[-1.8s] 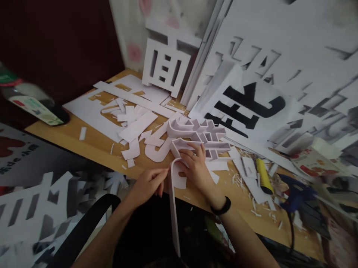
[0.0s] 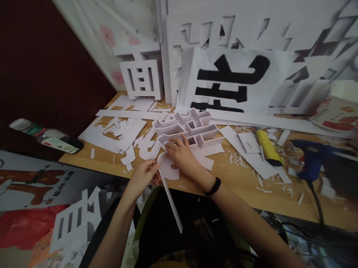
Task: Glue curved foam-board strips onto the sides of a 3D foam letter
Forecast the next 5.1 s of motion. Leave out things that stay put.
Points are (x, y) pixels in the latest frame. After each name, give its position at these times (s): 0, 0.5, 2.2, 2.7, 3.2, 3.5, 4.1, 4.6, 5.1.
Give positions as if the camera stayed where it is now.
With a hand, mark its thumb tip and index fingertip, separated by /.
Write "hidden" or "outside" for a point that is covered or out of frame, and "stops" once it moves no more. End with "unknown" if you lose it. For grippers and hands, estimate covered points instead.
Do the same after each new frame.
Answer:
white 3D foam character with raised walls: (187, 136) (182, 136) (177, 130) (178, 131) (180, 133) (174, 132) stops
left hand: (164, 164)/(161, 169) (161, 165)/(166, 160) (159, 165)/(152, 149) (160, 164)/(152, 147) (162, 169)/(155, 148) (155, 167)/(156, 146) (157, 167)/(154, 146) stops
right hand: (170, 160)/(164, 152) (167, 153)/(163, 150) unknown

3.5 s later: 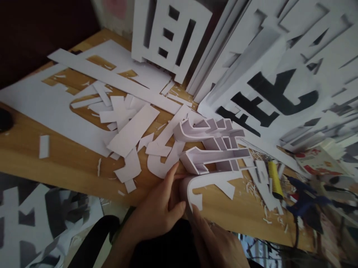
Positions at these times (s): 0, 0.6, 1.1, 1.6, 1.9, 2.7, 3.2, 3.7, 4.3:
white 3D foam character with raised walls: (214, 153) (213, 154) (214, 155) (213, 154) (215, 154) (220, 155) (220, 154) (220, 155) (228, 170)
long curved white foam strip: (185, 188) (186, 189) (187, 190) (186, 190) (187, 189) (187, 188) (187, 190) (186, 192) (191, 195)
left hand: (184, 201)/(178, 162) (177, 194)/(174, 159) (177, 195)/(173, 158) (177, 194)/(173, 158) (177, 194)/(172, 158) (190, 198)/(172, 162) (196, 195)/(169, 162) (198, 195)/(170, 162) (191, 194)/(174, 165)
right hand: (205, 229)/(195, 201) (195, 219)/(188, 201) (197, 216)/(190, 211) (193, 218)/(188, 215) (193, 217)/(187, 215) (197, 226)/(187, 205) (202, 245)/(192, 217) (201, 243)/(192, 224) (206, 256)/(198, 245)

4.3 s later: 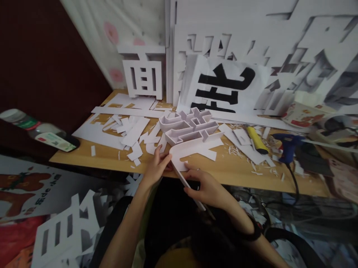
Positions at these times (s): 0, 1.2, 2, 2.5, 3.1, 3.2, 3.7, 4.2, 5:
left hand: (171, 154)/(163, 145) (171, 155)/(162, 144) (174, 156)/(163, 146) (178, 155)/(165, 146) (177, 155)/(164, 147) (176, 155)/(165, 148) (177, 155)/(166, 150) (178, 154)/(166, 150) (172, 165)/(164, 149)

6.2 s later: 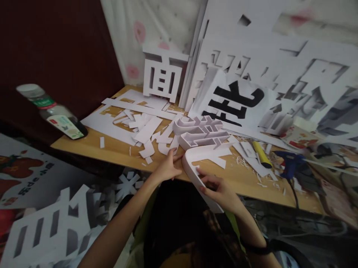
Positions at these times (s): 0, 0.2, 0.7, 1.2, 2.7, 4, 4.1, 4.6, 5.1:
left hand: (179, 171)/(178, 148) (178, 168)/(179, 148) (180, 163)/(179, 149) (180, 165)/(179, 148) (182, 163)/(179, 145) (182, 163)/(177, 146) (182, 164)/(178, 147) (179, 161)/(179, 148) (179, 160)/(178, 148)

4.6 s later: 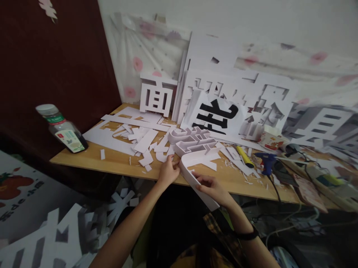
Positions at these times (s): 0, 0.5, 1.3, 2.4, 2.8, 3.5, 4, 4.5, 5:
left hand: (176, 168)/(176, 156) (177, 167)/(175, 156) (179, 167)/(175, 156) (176, 165)/(176, 156) (174, 165)/(175, 157) (180, 171)/(177, 154) (181, 172)/(180, 159) (180, 172)/(182, 161) (180, 168)/(182, 162)

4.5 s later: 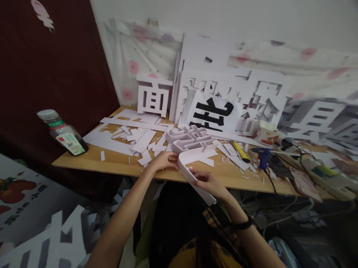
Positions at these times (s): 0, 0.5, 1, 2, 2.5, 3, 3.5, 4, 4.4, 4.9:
left hand: (179, 169)/(180, 159) (178, 166)/(180, 160) (177, 170)/(180, 159) (182, 167)/(180, 159) (181, 166)/(176, 158) (188, 167)/(173, 164) (190, 171)/(177, 164) (187, 171)/(177, 164) (183, 164)/(173, 161) (176, 161)/(170, 160)
right hand: (191, 182)/(192, 183) (191, 182)/(191, 183) (190, 182)/(192, 183) (194, 184)/(191, 166) (195, 185)/(192, 165) (193, 185)/(192, 167) (194, 185)/(192, 166) (197, 176)/(192, 168) (193, 174)/(188, 168) (186, 175)/(184, 171)

